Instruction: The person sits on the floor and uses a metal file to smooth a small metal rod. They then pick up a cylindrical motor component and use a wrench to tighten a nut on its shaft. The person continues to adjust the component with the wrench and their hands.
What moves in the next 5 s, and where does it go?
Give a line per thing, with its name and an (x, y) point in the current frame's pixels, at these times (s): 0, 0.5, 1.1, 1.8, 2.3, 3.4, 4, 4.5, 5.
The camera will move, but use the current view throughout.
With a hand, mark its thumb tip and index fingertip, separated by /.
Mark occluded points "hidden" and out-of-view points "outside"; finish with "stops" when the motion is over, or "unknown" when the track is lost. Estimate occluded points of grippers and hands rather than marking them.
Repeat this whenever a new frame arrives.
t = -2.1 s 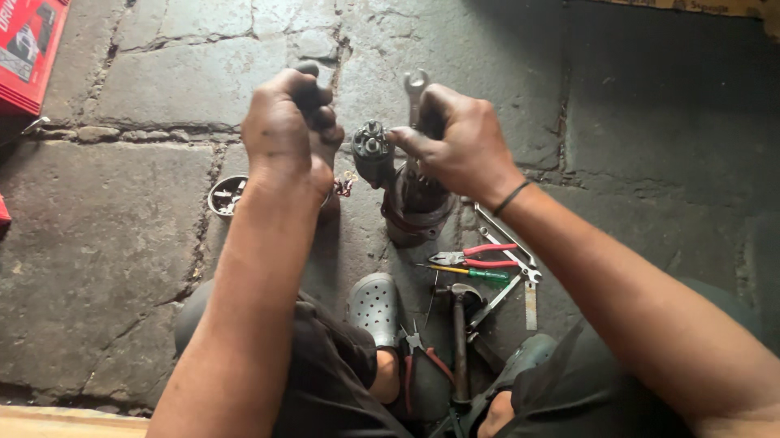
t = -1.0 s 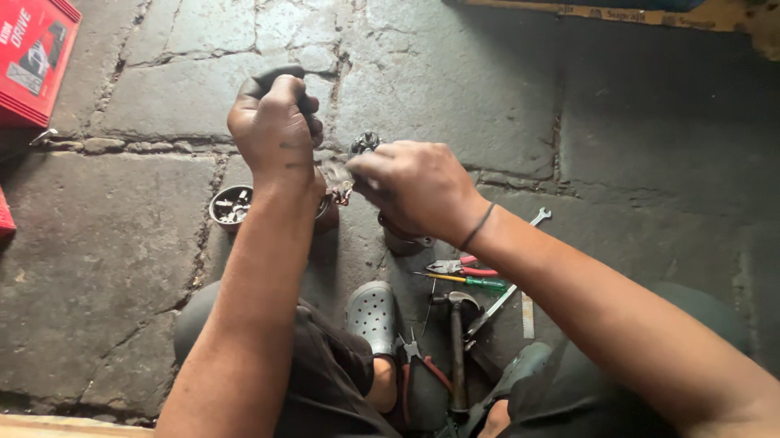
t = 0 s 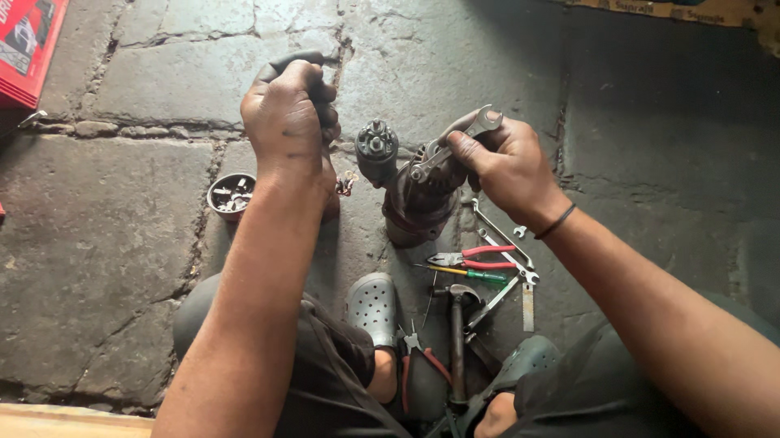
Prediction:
silver open-ended wrench: (456, 145) (451, 139) (391, 212) (456, 165) (412, 182) (450, 192) (388, 137) (447, 180) (430, 197)
left hand: (311, 68)/(313, 59) (315, 68)/(317, 59) (308, 60)/(310, 52) (287, 56)/(289, 45) (279, 59)/(283, 49) (400, 133)/(401, 128) (343, 84)/(340, 98) (389, 156)/(376, 154) (365, 117)/(353, 116)
right hand: (454, 136)/(445, 141) (450, 129)/(440, 138) (397, 229)/(388, 209) (437, 158)/(449, 156) (406, 190)/(401, 178) (454, 201)/(443, 188) (380, 147)/(396, 140) (434, 181)/(441, 172) (439, 206)/(415, 196)

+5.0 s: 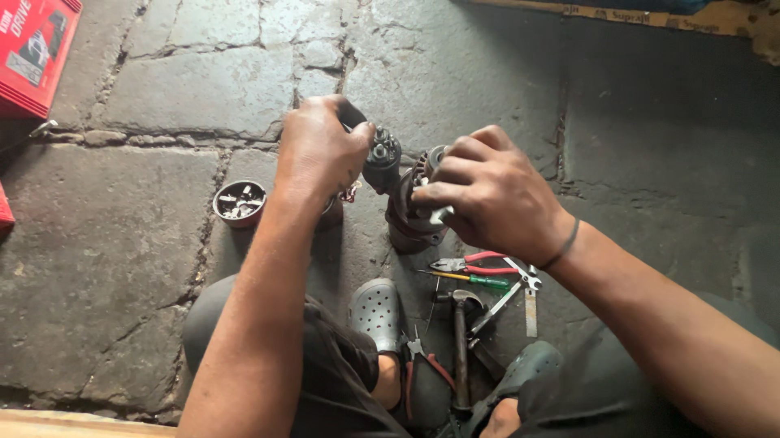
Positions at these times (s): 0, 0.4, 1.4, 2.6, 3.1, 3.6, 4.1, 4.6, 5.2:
silver open-ended wrench: (434, 202) (423, 213) (465, 186) (462, 172) (402, 142) (401, 172) (465, 161) (388, 168) (506, 126)
left hand: (371, 125)/(358, 124) (378, 128)/(364, 127) (430, 193)/(429, 185) (430, 192)/(428, 183) (413, 195)/(422, 184) (406, 190)/(416, 183) (435, 195)/(426, 187) (414, 188)/(423, 178) (426, 187)/(423, 176)
right hand: (443, 211)/(419, 201) (432, 217)/(403, 207) (471, 181)/(448, 177) (448, 177)/(440, 169) (389, 176)/(404, 134) (388, 181)/(382, 157) (455, 158)/(458, 155) (388, 188)/(393, 163) (515, 110)/(498, 120)

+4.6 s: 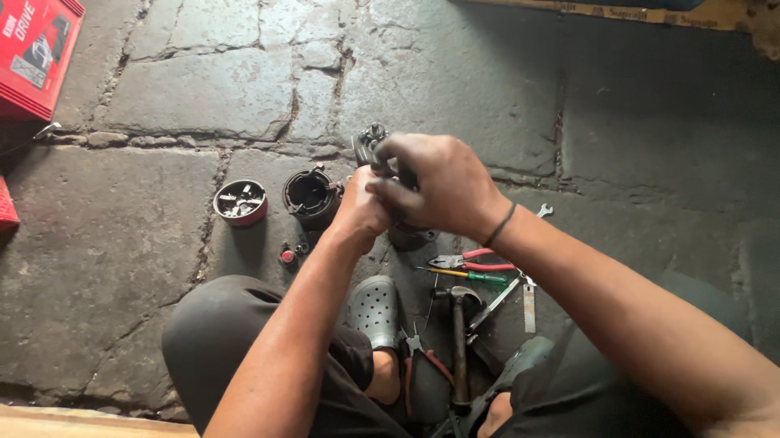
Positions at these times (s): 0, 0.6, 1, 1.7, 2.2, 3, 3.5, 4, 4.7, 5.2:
silver open-ended wrench: (380, 162) (496, 119) (481, 128) (478, 131) (475, 132) (475, 133) (476, 133) (473, 133) (476, 133) (480, 135)
left hand: (408, 182)/(417, 173) (420, 181)/(417, 171) (430, 180)/(401, 173) (428, 178)/(401, 173) (426, 180)/(405, 166) (427, 180)/(405, 167) (430, 173)/(406, 170) (428, 175)/(406, 171) (429, 181)/(410, 168) (428, 178)/(413, 165)
right hand: (381, 181)/(386, 157) (504, 103)/(489, 113) (480, 116)/(468, 127) (475, 122)/(465, 131) (473, 125)/(462, 134) (471, 125)/(462, 133) (471, 126)/(462, 133) (470, 126)/(461, 132) (471, 126)/(462, 132) (471, 121)/(464, 140)

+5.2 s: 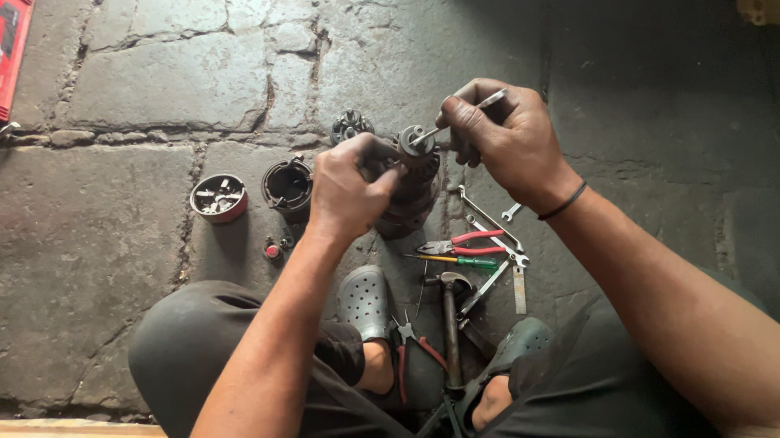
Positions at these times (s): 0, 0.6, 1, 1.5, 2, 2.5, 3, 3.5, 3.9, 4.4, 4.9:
silver open-ended wrench: (459, 118) (454, 126) (456, 126) (440, 144) (443, 145) (439, 142) (426, 124) (396, 102) (349, 137) (428, 130) (372, 202)
left hand: (408, 166)/(391, 152) (410, 164)/(378, 161) (408, 164)/(386, 157) (405, 168)/(385, 159) (401, 166)/(388, 156) (401, 168)/(387, 154) (405, 169)/(389, 156) (401, 168)/(396, 148) (384, 170)/(387, 163) (411, 172)/(386, 171) (394, 168)/(394, 163)
right hand: (448, 103)/(443, 124) (449, 101)/(449, 129) (448, 102)/(448, 130) (437, 118)/(432, 146) (433, 143)/(429, 145) (431, 141)/(418, 137) (417, 123)/(427, 116) (380, 145)/(395, 83) (344, 197)/(341, 126) (423, 121)/(424, 120) (361, 218)/(363, 194)

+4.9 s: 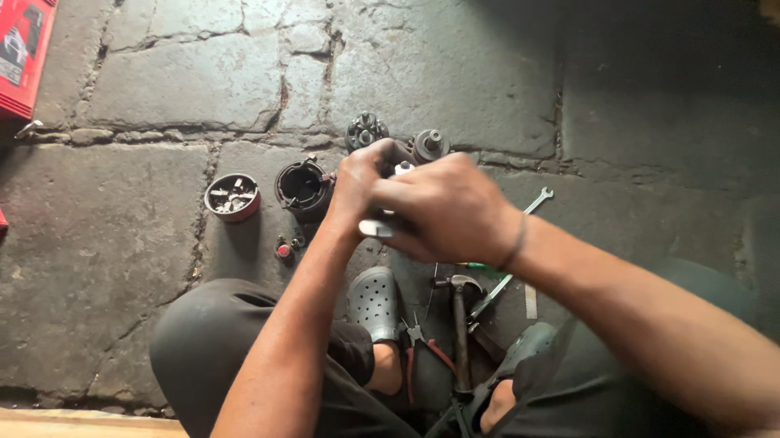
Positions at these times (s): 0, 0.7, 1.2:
silver open-ended wrench: (388, 204) (359, 146) (425, 136)
right hand: (377, 220)/(379, 196) (370, 170)/(365, 142) (428, 136)/(422, 134)

